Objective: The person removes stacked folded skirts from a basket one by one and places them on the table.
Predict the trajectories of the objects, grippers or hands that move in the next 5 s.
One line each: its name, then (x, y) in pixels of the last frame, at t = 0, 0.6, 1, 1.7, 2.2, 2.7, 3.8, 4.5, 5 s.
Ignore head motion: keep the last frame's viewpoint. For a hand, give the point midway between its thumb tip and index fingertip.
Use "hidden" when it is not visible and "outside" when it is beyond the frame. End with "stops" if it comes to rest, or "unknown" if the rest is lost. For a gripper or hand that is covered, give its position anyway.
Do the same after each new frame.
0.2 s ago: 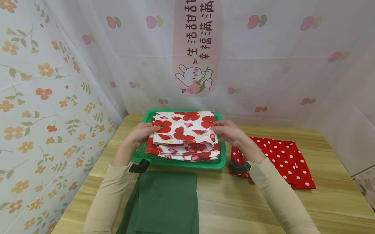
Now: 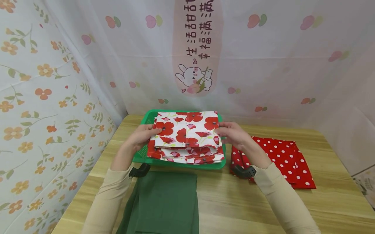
folded white skirt with red poppy print: (186, 136) (196, 150) (203, 161) (221, 175) (233, 184) (247, 193) (272, 209) (269, 215) (266, 216)
left hand: (163, 130) (171, 144) (178, 154) (193, 168) (206, 176) (218, 184) (243, 203) (244, 211) (243, 214)
right hand: (216, 128) (228, 140) (237, 150) (255, 166) (270, 175) (285, 182) (310, 205) (308, 215) (305, 219)

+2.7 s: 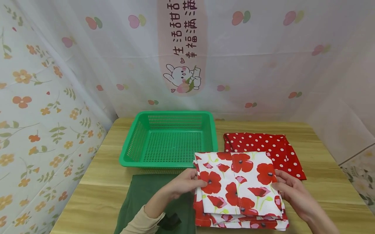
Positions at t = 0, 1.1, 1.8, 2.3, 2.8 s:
folded white skirt with red poppy print: (239, 190) (264, 204) (262, 209) (259, 211) hidden
left hand: (210, 183) (235, 200) (237, 208) (237, 210) unknown
right hand: (275, 176) (301, 197) (299, 207) (297, 210) unknown

